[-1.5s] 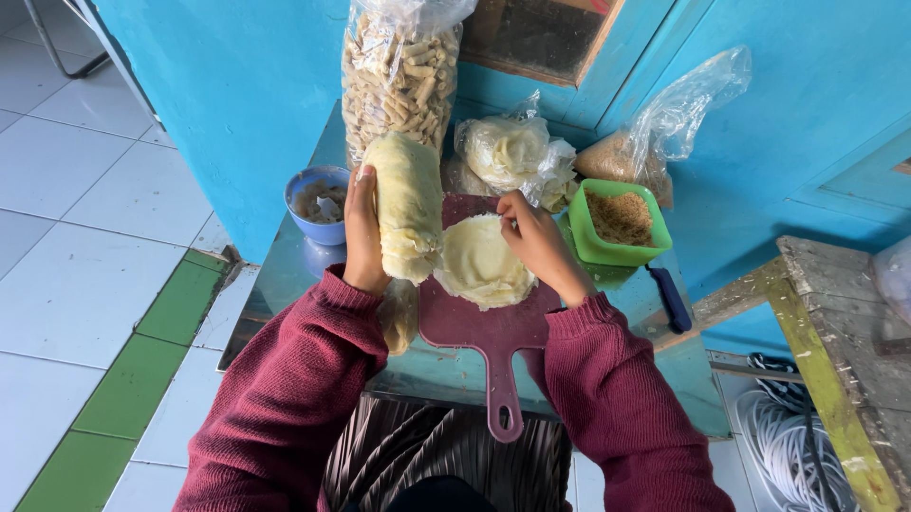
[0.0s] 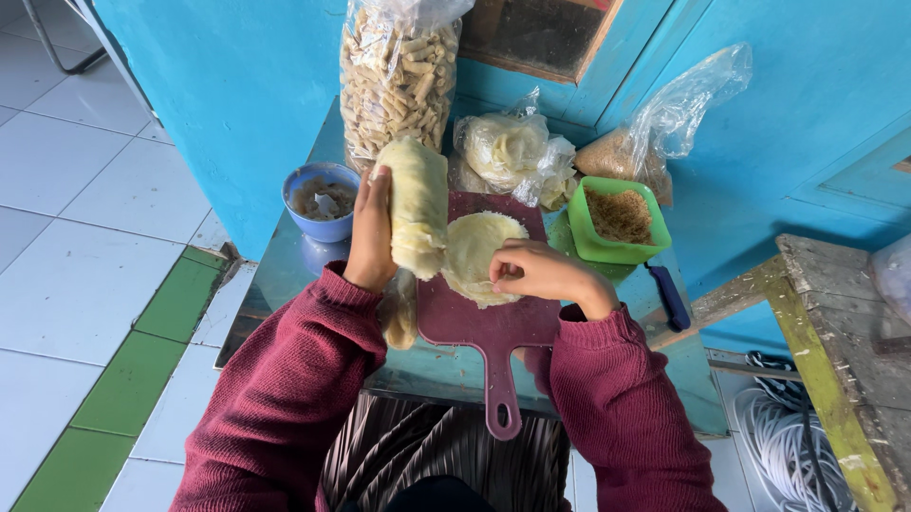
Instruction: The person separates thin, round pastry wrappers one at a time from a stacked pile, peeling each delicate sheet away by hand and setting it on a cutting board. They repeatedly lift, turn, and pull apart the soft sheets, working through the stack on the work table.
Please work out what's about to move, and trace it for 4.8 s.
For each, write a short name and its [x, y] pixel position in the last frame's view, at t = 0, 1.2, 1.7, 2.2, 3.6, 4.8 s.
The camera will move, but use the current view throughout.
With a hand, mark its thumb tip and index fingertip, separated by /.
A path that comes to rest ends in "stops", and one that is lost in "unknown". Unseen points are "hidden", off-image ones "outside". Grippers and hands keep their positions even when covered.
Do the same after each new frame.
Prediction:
stack of pale yellow pastry wrappers: [416, 205] [468, 229] [467, 236] [432, 221] [412, 205] [429, 212]
thin round pastry wrapper: [483, 256] [495, 274] [495, 274] [495, 274] hidden hidden
thin round pastry wrapper: hidden [485, 212] [477, 203] [570, 198] [478, 258] [488, 258]
left hand: [381, 169]/[396, 155] [465, 234]/[458, 179] [463, 214]/[467, 185] [420, 202]/[438, 164] [398, 187]/[397, 150] [419, 192]/[417, 158]
right hand: [498, 289]/[500, 281] [503, 207]/[496, 203] [490, 191]/[502, 190] [598, 154]/[591, 158] [486, 235]/[493, 231] [519, 229]/[524, 214]

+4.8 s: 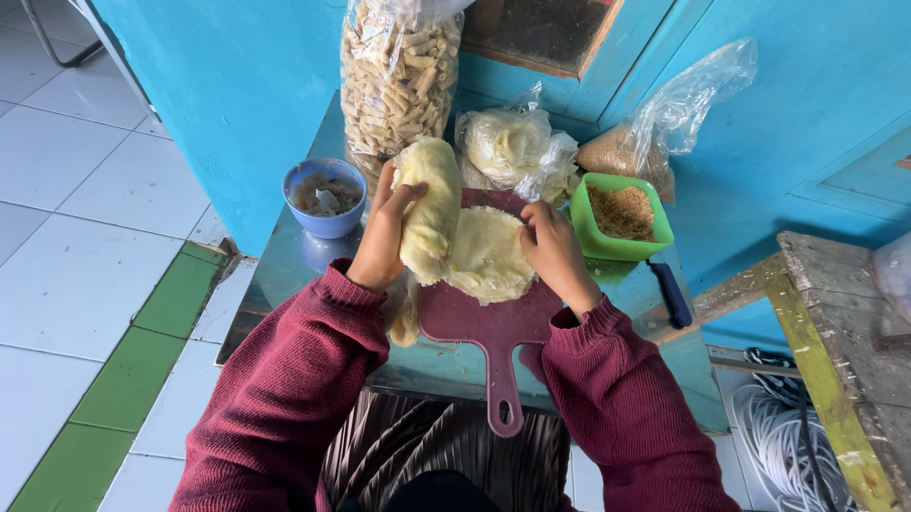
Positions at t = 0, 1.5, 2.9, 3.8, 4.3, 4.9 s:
stack of pale yellow pastry wrappers: [430, 208] [460, 207] [465, 211] [464, 224] [474, 247] [475, 253]
thin round pastry wrapper: [488, 255] [490, 274] stops
left hand: [419, 188]/[418, 154] [461, 225]/[473, 193] [467, 223]/[465, 193] [458, 215]/[454, 193] [468, 217]/[475, 205] [472, 226]/[471, 212]
right hand: [520, 226]/[525, 211] [468, 223]/[468, 218] [491, 217]/[493, 207] [502, 216]/[496, 196] [480, 211]/[490, 199] [514, 205]/[508, 196]

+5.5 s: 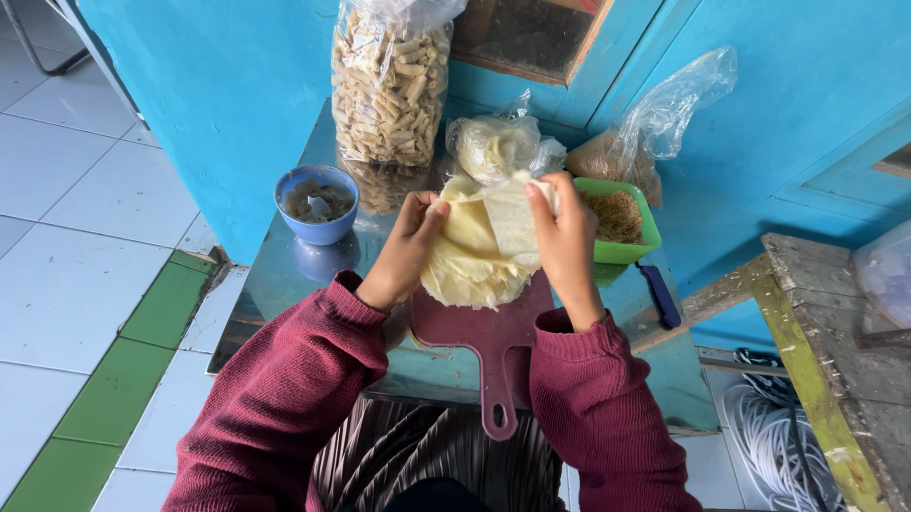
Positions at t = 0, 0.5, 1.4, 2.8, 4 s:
stack of pale yellow pastry wrappers: [470, 253] [458, 239] [401, 194] stops
thin round pastry wrapper: [512, 216] [505, 225] [599, 199] [484, 255] [479, 260]
left hand: [441, 206]/[446, 204] [445, 206]/[447, 194] [370, 178]/[363, 162] [366, 174]/[362, 158] [375, 175]/[371, 157]
right hand: [531, 189]/[537, 189] [521, 190]/[512, 191] [659, 169]/[650, 168] [457, 262]/[458, 259] [502, 223]/[507, 219]

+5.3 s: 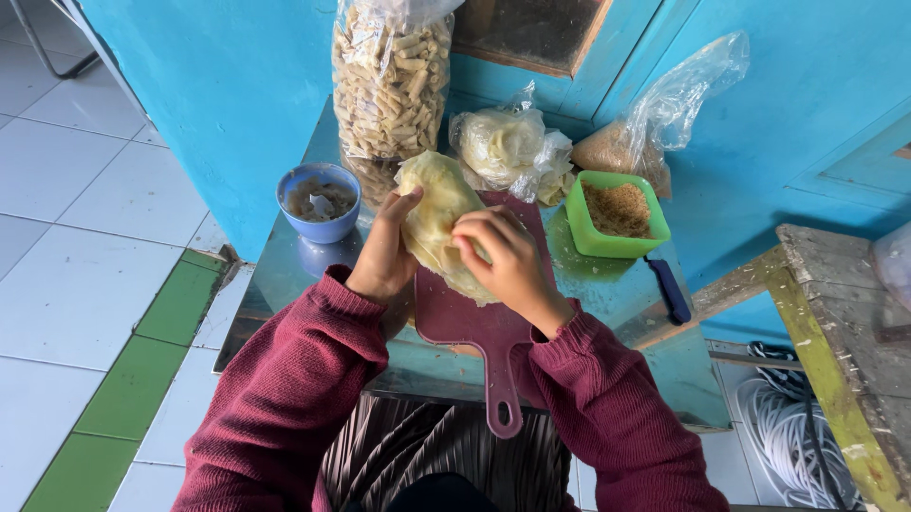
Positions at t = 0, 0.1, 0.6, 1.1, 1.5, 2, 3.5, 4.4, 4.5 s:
stack of pale yellow pastry wrappers: [437, 213] [443, 217] [461, 248] [465, 247] [475, 252] [436, 220] [404, 192] [436, 207] [445, 207]
thin round pastry wrapper: hidden [460, 229] [487, 229] [478, 216] [531, 209] [580, 211] [481, 256] [490, 265] [490, 265]
left hand: [417, 189]/[430, 181] [420, 196]/[443, 190] [458, 224]/[468, 207] [462, 235]/[465, 205] [465, 245]/[471, 211] [411, 210]/[434, 192] [383, 193]/[395, 158] [427, 206]/[435, 175] [437, 217]/[441, 177]
right hand: [459, 239]/[461, 232] [474, 226]/[476, 220] [501, 196]/[501, 192] [470, 220]/[490, 216] [558, 167]/[566, 183] [599, 162]/[582, 170] [502, 223]/[511, 216] [446, 246]/[457, 229] [455, 235]/[460, 224]

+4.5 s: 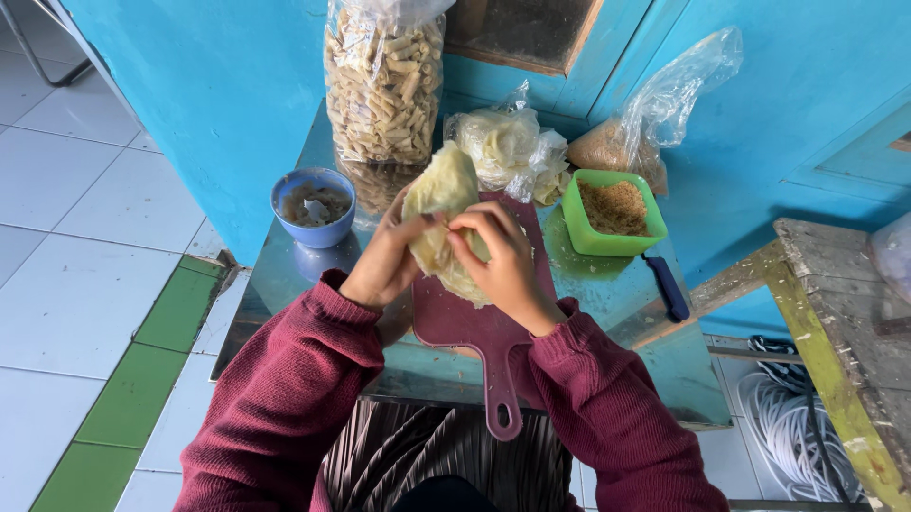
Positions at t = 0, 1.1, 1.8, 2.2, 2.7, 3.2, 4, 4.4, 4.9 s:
stack of pale yellow pastry wrappers: [441, 208] [447, 225] [461, 247] [460, 255] [468, 254] [411, 218] [409, 209] [411, 209] [419, 214]
thin round pastry wrapper: hidden [469, 222] [498, 215] [489, 220] [540, 203] [586, 195] [484, 267] [488, 259] [491, 257]
left hand: [433, 218]/[437, 178] [433, 241]/[430, 167] [446, 229]/[465, 212] [479, 250]/[462, 212] [456, 246]/[469, 204] [388, 208]/[404, 179] [387, 198]/[402, 170] [392, 199]/[404, 165] [405, 203]/[413, 170]
right hand: [451, 236]/[456, 225] [490, 213]/[490, 207] [521, 188]/[514, 183] [511, 190]/[504, 185] [584, 168]/[579, 167] [611, 160]/[600, 156] [480, 216]/[471, 220] [500, 219]/[507, 215] [498, 217]/[505, 211]

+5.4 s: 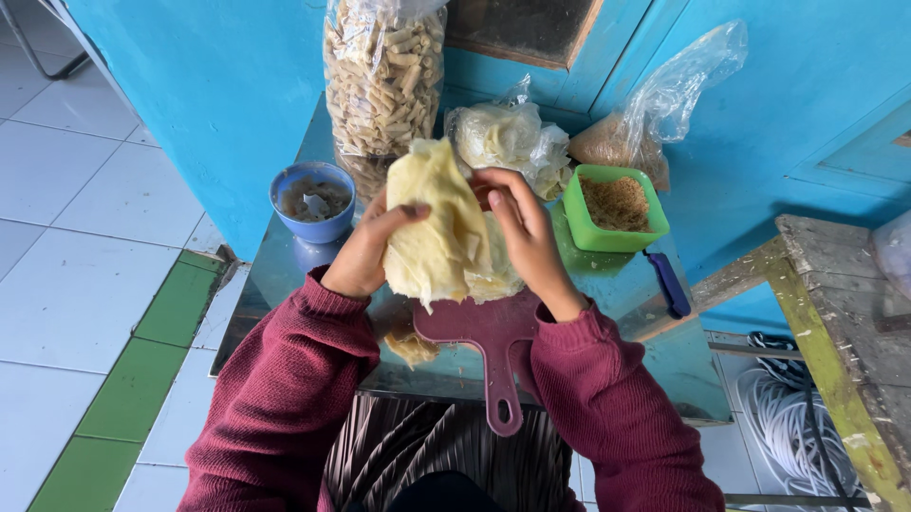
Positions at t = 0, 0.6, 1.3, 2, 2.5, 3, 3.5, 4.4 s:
stack of pale yellow pastry wrappers: [431, 222] [451, 238] [437, 224] [434, 271] [424, 295] [424, 287] [426, 297] [421, 288]
thin round pastry wrapper: hidden hidden [462, 215] [489, 209] [464, 215] [481, 222] [482, 244] [479, 235]
left hand: [422, 210]/[433, 175] [448, 228]/[458, 186] [431, 203]/[442, 168] [441, 234]/[459, 215] [465, 237]/[461, 226] [453, 227]/[449, 224] [473, 247]/[463, 241] [455, 230]/[446, 229]
right hand: [489, 200]/[477, 184] [509, 196]/[514, 182] [482, 224]/[482, 214] [521, 185]/[520, 183] [476, 223]/[469, 196] [511, 206]/[506, 187] [498, 221]/[492, 212] [501, 218]/[494, 205]

